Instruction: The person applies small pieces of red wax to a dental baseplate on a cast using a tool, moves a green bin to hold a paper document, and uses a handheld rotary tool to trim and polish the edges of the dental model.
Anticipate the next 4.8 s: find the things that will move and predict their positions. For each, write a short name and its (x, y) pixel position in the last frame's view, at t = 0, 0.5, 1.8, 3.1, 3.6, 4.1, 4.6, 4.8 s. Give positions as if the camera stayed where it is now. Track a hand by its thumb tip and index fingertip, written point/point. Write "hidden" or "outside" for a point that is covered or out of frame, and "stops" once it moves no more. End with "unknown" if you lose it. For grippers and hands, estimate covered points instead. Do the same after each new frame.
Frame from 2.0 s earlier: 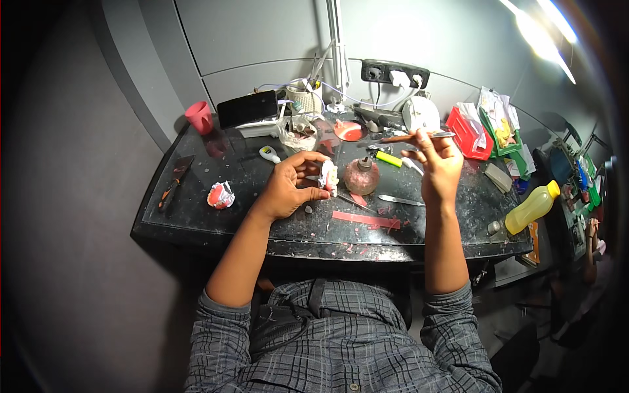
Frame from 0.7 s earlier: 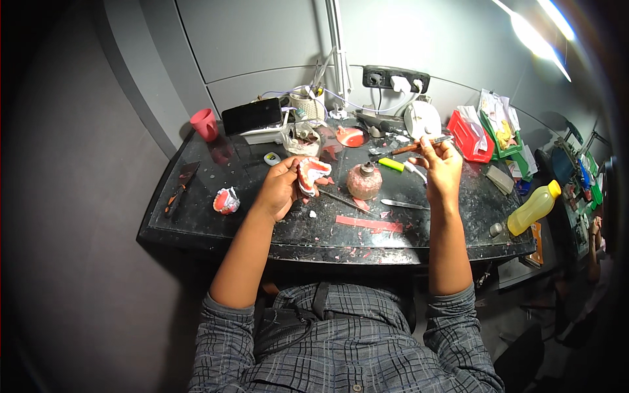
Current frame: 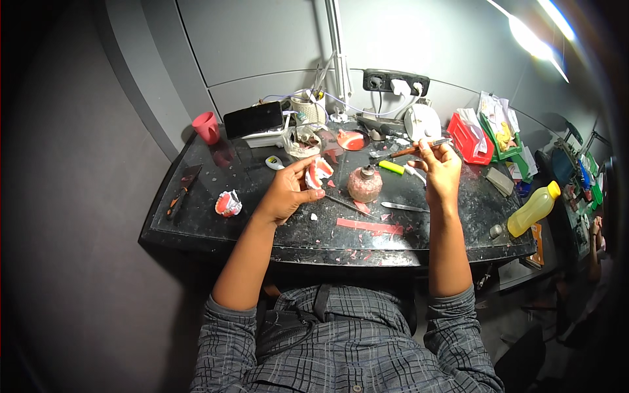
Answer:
white dental cast with red wax and teeth: (317, 174) (324, 177) (318, 168) (311, 167) (308, 158) (307, 155) (307, 163) (312, 166)
wax knife with wooden handle: (407, 151) (406, 152) hidden (405, 152) (406, 171) (405, 175) stops
round glass spirit lamp: (365, 184) (365, 184) (365, 184) (365, 184) (365, 184) (367, 184) (352, 187) (351, 187)
left hand: (323, 193)/(319, 157) (331, 196)/(322, 164) (302, 163)/(315, 160) (281, 149)/(320, 162) (284, 154)/(309, 151) (303, 173)/(297, 139) (312, 188)/(300, 141) (317, 194)/(305, 144)

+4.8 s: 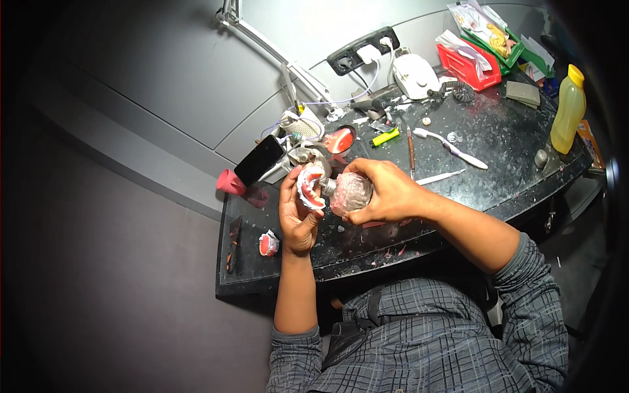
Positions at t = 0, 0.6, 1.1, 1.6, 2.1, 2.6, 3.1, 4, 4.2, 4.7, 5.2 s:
left hand: (324, 212)/(299, 168) (327, 213)/(301, 168) (327, 213)/(302, 170) (326, 213)/(301, 169) (324, 214)/(298, 170) (301, 198)/(305, 176) (327, 207)/(302, 175) (331, 209)/(302, 175) (330, 209)/(303, 175) (302, 196)/(305, 182) (311, 203)/(304, 183)
right hand: (352, 216)/(352, 176) (352, 214)/(352, 178) (352, 215)/(353, 178) (352, 214)/(355, 179) (353, 213)/(357, 179) (355, 205)/(361, 171) (354, 210)/(361, 176) (354, 211)/(361, 176) (354, 211)/(362, 177) (356, 205)/(366, 174) (355, 215)/(363, 182)

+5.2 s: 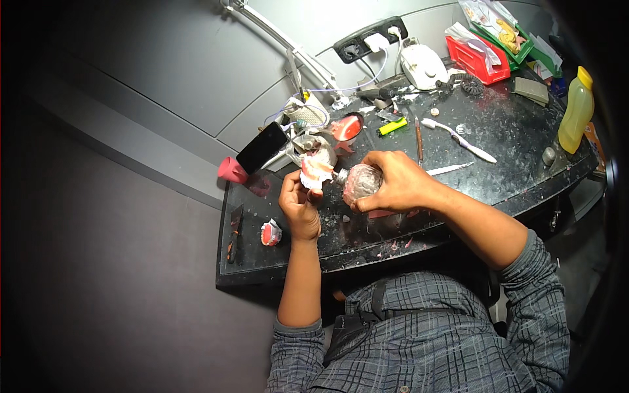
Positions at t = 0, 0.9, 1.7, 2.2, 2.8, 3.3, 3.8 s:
white dental cast with red wax and teeth: (316, 173) (312, 171) (310, 171) (304, 176) stops
left hand: (316, 191)/(308, 171) (297, 189)/(308, 165) (289, 186)/(308, 170) (267, 177)/(307, 166) stops

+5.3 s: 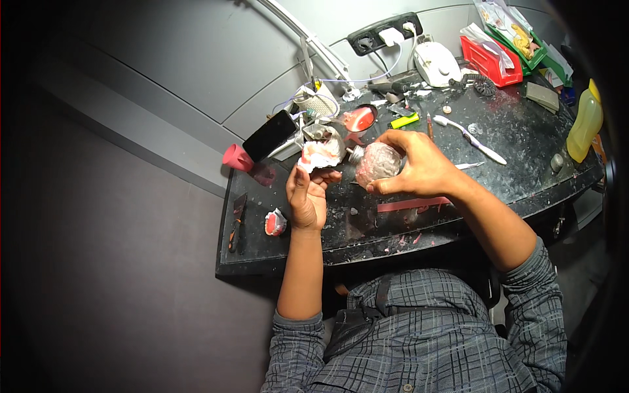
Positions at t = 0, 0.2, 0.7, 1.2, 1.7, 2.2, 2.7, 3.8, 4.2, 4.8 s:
white dental cast with red wax and teeth: (319, 155) (320, 156) (326, 161) (332, 165) (331, 166) (326, 157) (326, 159) (330, 162) stops
left hand: (293, 168)/(316, 156) (307, 175)/(316, 155) (330, 188)/(318, 153) (343, 188)/(320, 155) (342, 188)/(320, 154) (319, 174)/(321, 157) (322, 179)/(322, 158) (332, 181)/(323, 158) (343, 184)/(323, 158) (345, 186)/(323, 156)

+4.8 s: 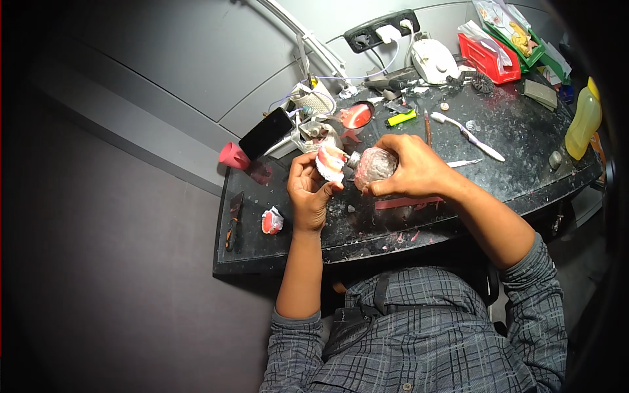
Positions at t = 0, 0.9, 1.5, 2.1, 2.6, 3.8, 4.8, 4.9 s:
white dental cast with red wax and teeth: (330, 162) (322, 155) (318, 156) (320, 155) (320, 154) (315, 157) (335, 166) (336, 166)
round glass spirit lamp: (375, 168) (376, 159) (372, 173) (376, 160) (380, 150) (371, 175) (378, 166) (376, 166)
left hand: (343, 183)/(320, 154) (315, 174)/(317, 156) (309, 174)/(314, 155) (303, 174)/(315, 154) (312, 172)/(313, 150) (277, 169)/(315, 147) (347, 192)/(326, 148) (347, 192)/(326, 148)

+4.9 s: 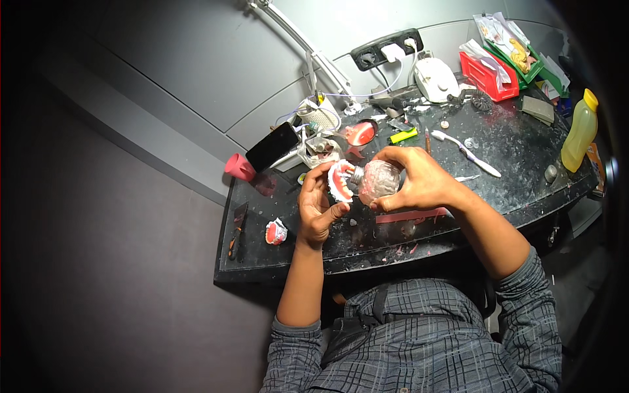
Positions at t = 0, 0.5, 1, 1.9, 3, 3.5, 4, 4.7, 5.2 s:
white dental cast with red wax and teeth: (340, 181) (340, 180) (340, 179) (338, 177) (333, 189) (334, 188) (336, 189) (327, 172) (323, 179)
round glass spirit lamp: (378, 182) (379, 179) (378, 185) (381, 182) (379, 198) (379, 196) (380, 194) (384, 178) (383, 178)
left hand: (350, 206)/(332, 163) (352, 206)/(331, 162) (351, 205)/(330, 162) (344, 200)/(329, 162) (310, 182)/(332, 176) (313, 183)/(335, 178) (313, 183)/(336, 177) (309, 177)/(326, 158) (300, 180)/(323, 163)
right hand: (382, 204)/(378, 168) (380, 202)/(380, 166) (380, 207)/(379, 171) (382, 203)/(383, 170) (385, 218)/(382, 182) (383, 216)/(381, 180) (384, 214)/(383, 179) (387, 198)/(387, 169) (384, 199)/(385, 171)

